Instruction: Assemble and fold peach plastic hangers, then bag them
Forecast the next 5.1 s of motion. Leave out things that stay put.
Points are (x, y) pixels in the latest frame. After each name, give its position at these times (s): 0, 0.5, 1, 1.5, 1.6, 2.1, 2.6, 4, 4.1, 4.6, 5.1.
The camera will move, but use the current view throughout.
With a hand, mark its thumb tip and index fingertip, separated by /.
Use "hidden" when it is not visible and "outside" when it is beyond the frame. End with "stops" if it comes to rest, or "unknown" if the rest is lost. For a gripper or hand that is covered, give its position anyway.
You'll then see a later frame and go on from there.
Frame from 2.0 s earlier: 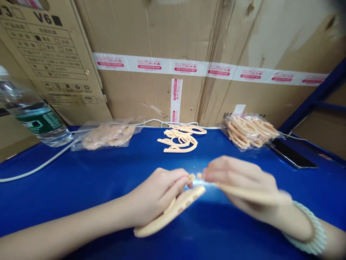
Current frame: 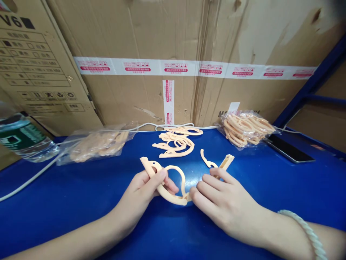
peach hanger arm with hook: (161, 188) (154, 181) (155, 180) (166, 184) (165, 182) (165, 187) (161, 204) (144, 194) (147, 192) (162, 195) (167, 187)
curved peach hanger arm: (219, 172) (205, 161) (204, 161) stops
small peach hanger clip piece: hidden hidden hidden hidden hidden (189, 183) (206, 208) (213, 162) (212, 162) (209, 162) (209, 162)
left hand: (168, 167)/(170, 186) (167, 161)/(165, 177) (168, 163)/(165, 176) (176, 180)/(177, 173) (173, 176)/(174, 174) (174, 181)/(179, 188) (175, 188)/(180, 184) (160, 160)/(158, 167) (158, 159)/(156, 166) (165, 166)/(156, 174) (159, 170)/(148, 150)
right hand: (198, 193)/(195, 198) (215, 170)/(207, 181) (212, 170)/(207, 178) (197, 202)/(177, 198) (201, 199)/(183, 197) (199, 185)/(189, 181) (190, 191)/(188, 192) (216, 158)/(210, 164) (219, 161)/(213, 168) (192, 213)/(178, 195) (194, 204)/(189, 201)

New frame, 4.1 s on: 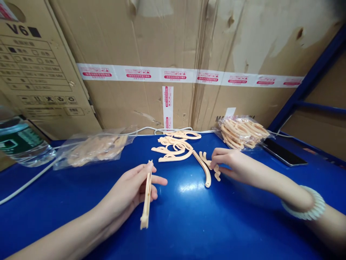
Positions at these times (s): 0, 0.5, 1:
peach hanger arm with hook: (147, 196) (162, 199) (168, 191)
left hand: (157, 163)/(156, 170) (165, 170)/(156, 178) (159, 174)/(149, 154)
right hand: (218, 165)/(212, 172) (192, 216)/(178, 199) (193, 207)/(189, 205)

